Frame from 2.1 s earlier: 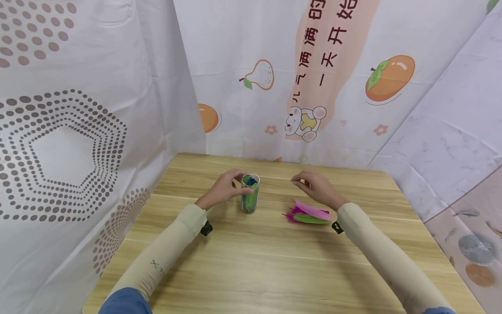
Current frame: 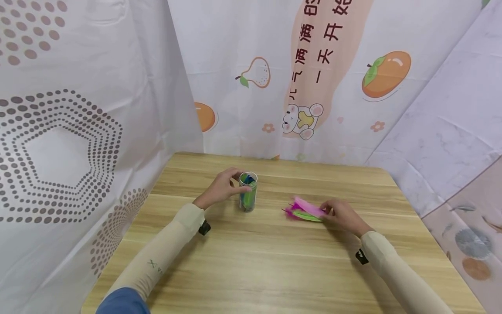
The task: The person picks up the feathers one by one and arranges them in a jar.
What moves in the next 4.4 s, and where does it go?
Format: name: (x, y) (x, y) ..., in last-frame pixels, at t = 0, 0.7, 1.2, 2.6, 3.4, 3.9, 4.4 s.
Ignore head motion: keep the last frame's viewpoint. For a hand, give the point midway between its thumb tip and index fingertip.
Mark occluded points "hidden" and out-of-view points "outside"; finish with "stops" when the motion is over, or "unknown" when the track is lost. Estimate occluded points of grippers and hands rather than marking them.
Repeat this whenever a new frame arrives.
light pink feather: (309, 207) (308, 208) (307, 207) (308, 199) (305, 189) (301, 181) (296, 175)
right hand: (321, 215) (323, 218) (325, 209) (327, 197) (322, 186) (316, 179) (313, 172)

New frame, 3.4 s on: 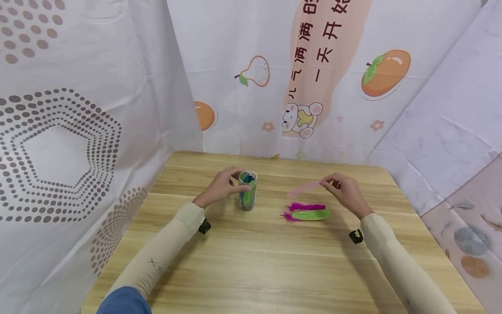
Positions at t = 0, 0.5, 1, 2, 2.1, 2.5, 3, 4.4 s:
light pink feather: (304, 188) (300, 180) (295, 174) (276, 163) (274, 163) (269, 163) (262, 169) (252, 168)
right hand: (321, 185) (316, 177) (312, 170) (293, 159) (291, 159) (284, 160) (275, 163) (261, 158)

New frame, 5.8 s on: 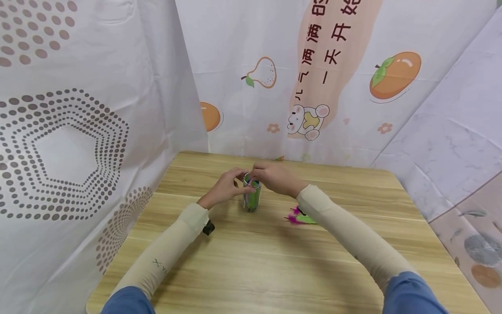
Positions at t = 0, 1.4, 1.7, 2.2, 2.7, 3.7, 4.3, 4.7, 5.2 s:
green feather: (307, 219) (307, 219) (307, 219) (307, 219) (307, 219) (315, 220) (317, 213) (317, 210) (317, 206)
right hand: (249, 180) (284, 182) (298, 189) (316, 202) (326, 213) (330, 221) (333, 215) (334, 212) (334, 209)

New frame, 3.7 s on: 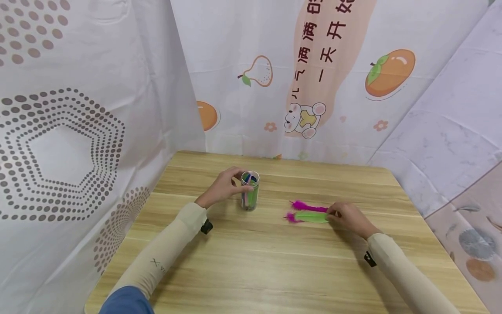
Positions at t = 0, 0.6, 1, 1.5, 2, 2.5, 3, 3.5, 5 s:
green feather: (312, 217) (314, 210) (314, 208) (314, 204) (314, 200) (313, 195) (310, 189) (305, 183) (282, 167)
right hand: (327, 219) (330, 212) (331, 210) (331, 206) (331, 202) (330, 196) (327, 190) (322, 183) (300, 165)

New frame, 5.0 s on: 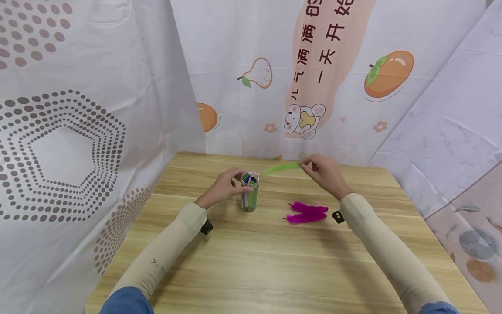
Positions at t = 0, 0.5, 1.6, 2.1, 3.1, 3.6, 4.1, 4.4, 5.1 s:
green feather: (281, 167) (274, 168) (252, 179) (250, 186) (250, 189) (249, 195) stops
right hand: (300, 166) (292, 166) (258, 173) (250, 175) (252, 174) (246, 183) (256, 174) (271, 176) (300, 189)

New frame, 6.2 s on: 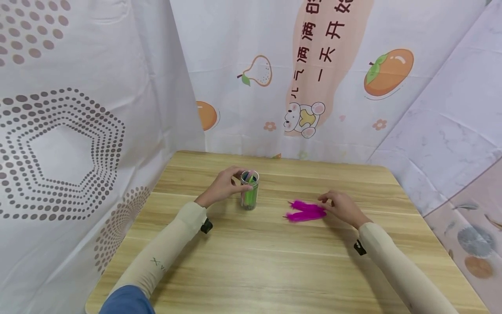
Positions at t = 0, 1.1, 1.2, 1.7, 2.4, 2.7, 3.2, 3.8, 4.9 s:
magenta feather: (307, 206) (308, 204) (308, 205) (309, 203) (310, 194) (308, 190) (304, 184) (300, 177) (287, 167)
right hand: (319, 205) (320, 210) (321, 209) (323, 205) (324, 196) (322, 193) (318, 185) (313, 179) (299, 168)

